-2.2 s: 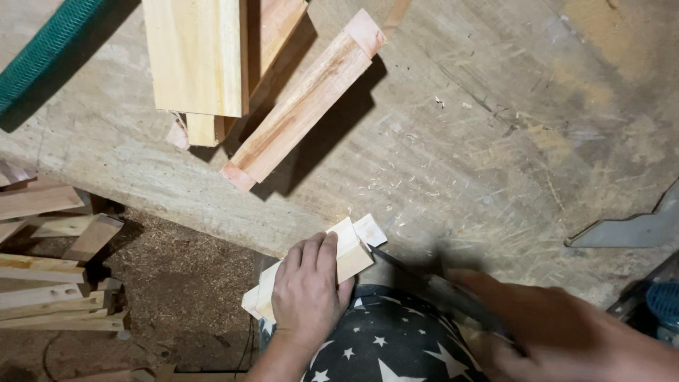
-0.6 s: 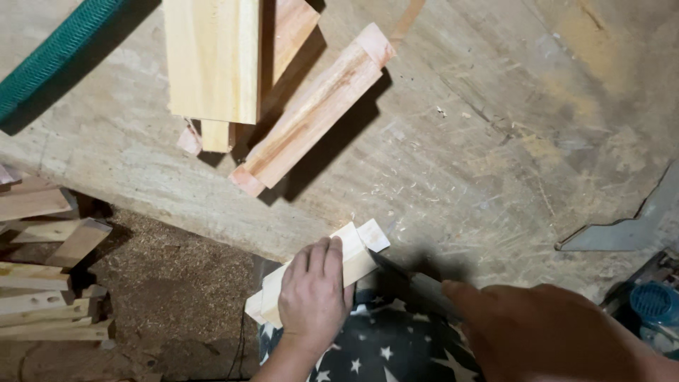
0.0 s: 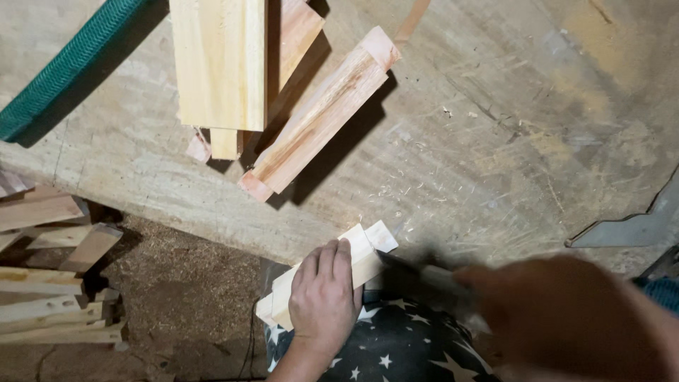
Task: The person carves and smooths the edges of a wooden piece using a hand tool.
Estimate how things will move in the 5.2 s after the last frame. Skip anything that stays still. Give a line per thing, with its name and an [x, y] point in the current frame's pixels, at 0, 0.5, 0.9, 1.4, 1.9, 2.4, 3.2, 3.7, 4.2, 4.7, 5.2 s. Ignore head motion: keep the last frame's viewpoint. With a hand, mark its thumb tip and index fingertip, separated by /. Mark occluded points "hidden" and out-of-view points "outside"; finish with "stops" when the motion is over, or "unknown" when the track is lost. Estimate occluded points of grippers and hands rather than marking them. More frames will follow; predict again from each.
chisel with light blue handle: [439, 281] [471, 281] [447, 284] [429, 289] [471, 265] [447, 283] [454, 263] [441, 267] [423, 277] [512, 234] [515, 234]
pale wooden block with tenons: [326, 273] [323, 273] [325, 273] [323, 270] [325, 267] [325, 270] [325, 266] [323, 266] [323, 265] [324, 269] outside
left hand: [356, 273]/[341, 239] [351, 273]/[336, 237] [354, 271]/[338, 237] [349, 272]/[337, 235] [350, 268]/[337, 231] [351, 267]/[336, 232] [351, 266]/[336, 229] [350, 263]/[335, 229] [349, 262]/[335, 227] [348, 265]/[335, 225] outside/[397, 380]
right hand: [474, 337]/[464, 293] [535, 302]/[507, 279] [501, 333]/[476, 296] [464, 373]/[449, 296] [511, 301]/[490, 276] [498, 318]/[468, 282] [498, 287]/[484, 268] [492, 302]/[468, 271] [471, 345]/[463, 296] [549, 291]/[536, 270] [515, 280]/[522, 259]

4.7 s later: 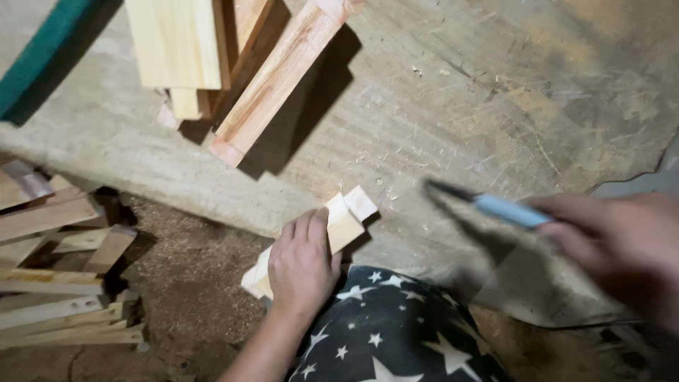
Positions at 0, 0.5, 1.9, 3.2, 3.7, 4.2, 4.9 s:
chisel with light blue handle: [496, 207] [508, 217] [492, 211] hidden [490, 249] [501, 217] [503, 194]
pale wooden block with tenons: [309, 243] outside [307, 340] outside outside outside outside
yellowish wooden block with tenons: [175, 36] [175, 36] [175, 36] [175, 36] [175, 36] [175, 36] [170, 152]
left hand: [337, 248]/[322, 208] [376, 381]/[363, 317] [339, 303]/[295, 267] outside outside [230, 57]/outside [79, 178]/[191, 118]
right hand: [538, 257]/[526, 243] [514, 264]/[521, 244] [490, 244]/[493, 236] unknown

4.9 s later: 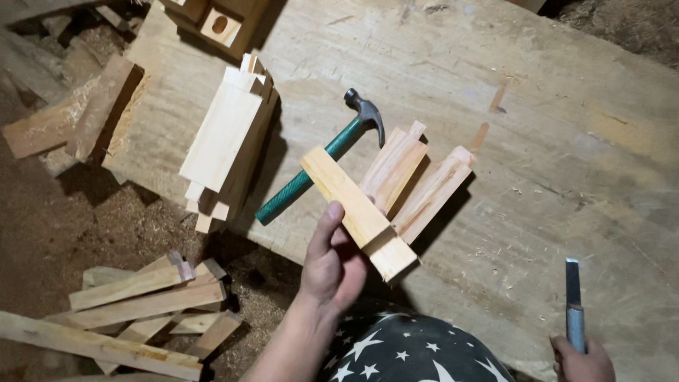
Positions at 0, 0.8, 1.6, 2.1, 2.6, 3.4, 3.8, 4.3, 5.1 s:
yellowish wooden block with tenons: [355, 210] [378, 252] [393, 257] [407, 245] [368, 240] [313, 219] [324, 230] [326, 232] [326, 248]
left hand: [334, 206]/[363, 198] [381, 296]/[360, 208] [398, 310]/[365, 215] [395, 271]/[367, 233] [371, 245]/[350, 206] [275, 217]/[310, 192] [278, 212]/[321, 199] [281, 216]/[322, 206] [305, 238]/[331, 235]
right hand: [553, 337]/[563, 350] [551, 335]/[558, 351] [550, 337]/[557, 351] [548, 339]/[554, 352] [550, 335]/[556, 351] [548, 329]/[554, 342] [545, 331]/[553, 343] [543, 334]/[551, 347] [543, 345]/[551, 362]

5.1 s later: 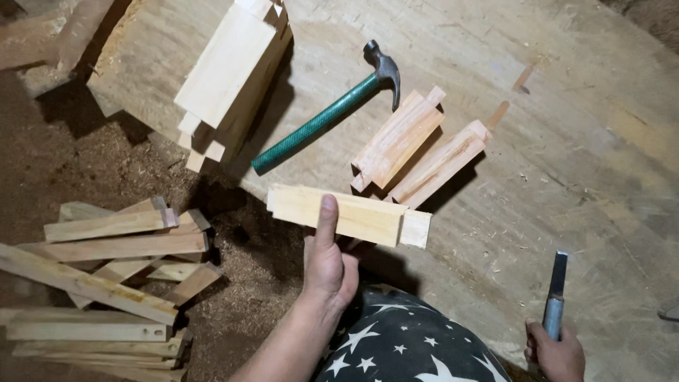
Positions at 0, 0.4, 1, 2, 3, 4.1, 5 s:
chisel with light blue handle: [554, 306] [536, 303] [520, 289] [492, 307] [491, 303] [494, 319] [542, 270]
yellowish wooden block with tenons: [345, 215] [379, 252] [376, 256] [389, 287] [389, 299] [387, 293] [385, 291]
left hand: [327, 204]/[348, 201] [368, 245]/[375, 261] [394, 276]/[390, 241] [419, 297]/[400, 249] [419, 308]/[401, 261] [416, 305]/[395, 257] [413, 305]/[394, 258]
right hand: [528, 322]/[532, 337] [515, 318]/[521, 335] [537, 329]/[534, 303] [556, 347]/[523, 314] [546, 334]/[527, 312] [559, 356]/[544, 337] [596, 313]/[578, 295]

